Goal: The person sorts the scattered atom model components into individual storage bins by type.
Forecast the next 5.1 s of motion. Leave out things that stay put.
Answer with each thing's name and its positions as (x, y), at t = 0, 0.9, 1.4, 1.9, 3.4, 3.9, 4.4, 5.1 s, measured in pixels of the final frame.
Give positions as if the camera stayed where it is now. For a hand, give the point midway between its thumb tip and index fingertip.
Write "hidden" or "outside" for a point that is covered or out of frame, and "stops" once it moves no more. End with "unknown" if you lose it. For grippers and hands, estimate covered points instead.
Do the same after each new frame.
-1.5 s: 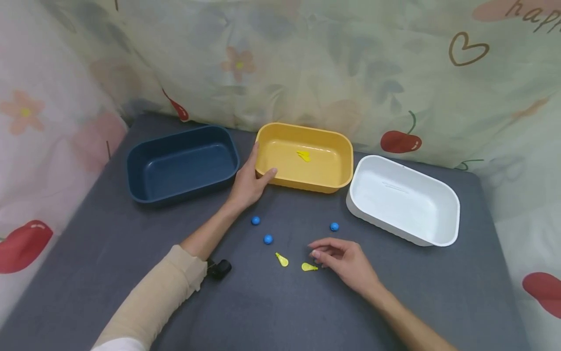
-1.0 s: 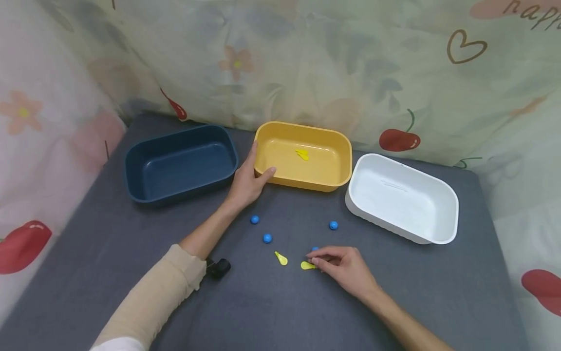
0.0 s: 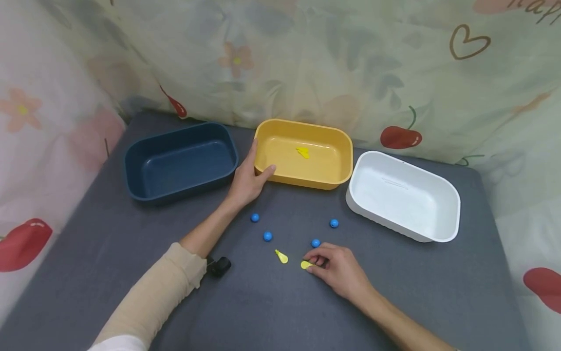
yellow teardrop-shaped model piece: (307, 264) (306, 256) (310, 238) (312, 223) (316, 161) (309, 152) (297, 151) (286, 156)
right hand: (305, 262) (302, 255) (303, 237) (306, 224) (314, 163) (308, 152) (297, 151) (288, 155)

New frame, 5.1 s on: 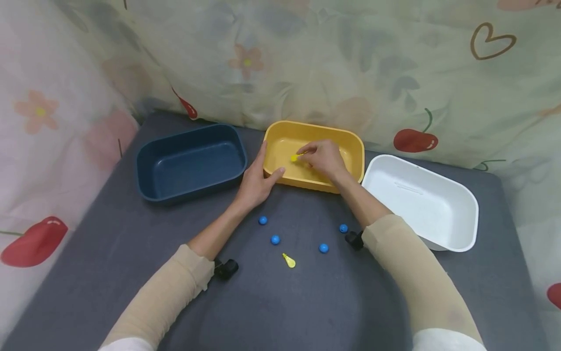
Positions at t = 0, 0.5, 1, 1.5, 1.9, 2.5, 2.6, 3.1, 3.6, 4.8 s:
right hand: (297, 157) (297, 160) (300, 157) (305, 155) (305, 163) (301, 192) (300, 198) (297, 224) (290, 248) (285, 266)

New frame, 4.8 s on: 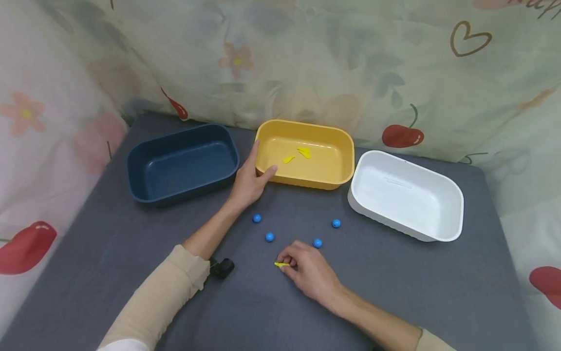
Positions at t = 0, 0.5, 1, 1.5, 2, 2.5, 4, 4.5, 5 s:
yellow teardrop-shaped model piece: (281, 264) (279, 263) (279, 260) (285, 243) (298, 209) (307, 181) (307, 148) (301, 156) (300, 157)
right hand: (279, 263) (278, 263) (278, 260) (283, 243) (295, 211) (305, 186) (303, 152) (302, 157) (301, 158)

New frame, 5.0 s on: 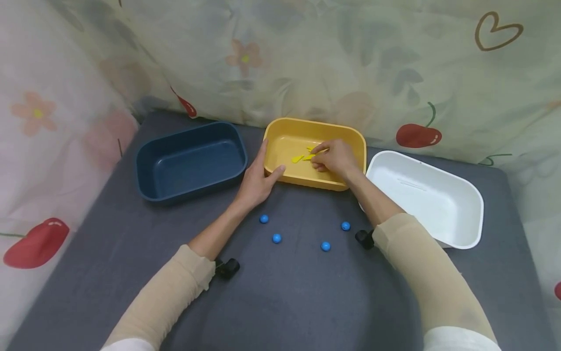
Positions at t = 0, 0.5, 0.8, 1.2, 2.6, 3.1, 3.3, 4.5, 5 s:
right hand: (310, 157) (312, 157) (315, 153) (322, 153) (351, 194) (351, 213) (348, 217) (343, 224) (341, 223)

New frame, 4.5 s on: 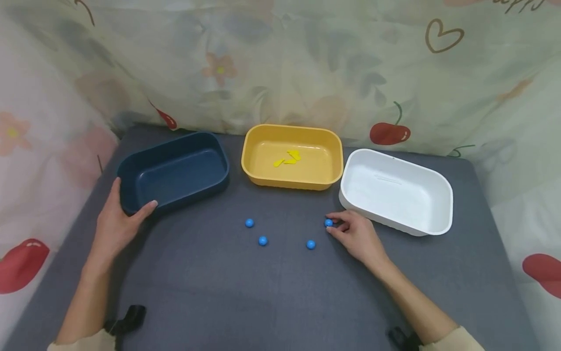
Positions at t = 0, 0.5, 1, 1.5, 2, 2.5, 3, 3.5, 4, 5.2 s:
small blue atom ball: (329, 223) (328, 224) (329, 225) (325, 219) (320, 206) (309, 194) (284, 183) (265, 175) (248, 167) (199, 159)
right hand: (326, 222) (324, 221) (324, 223) (320, 219) (316, 207) (303, 196) (281, 185) (262, 177) (246, 169) (199, 161)

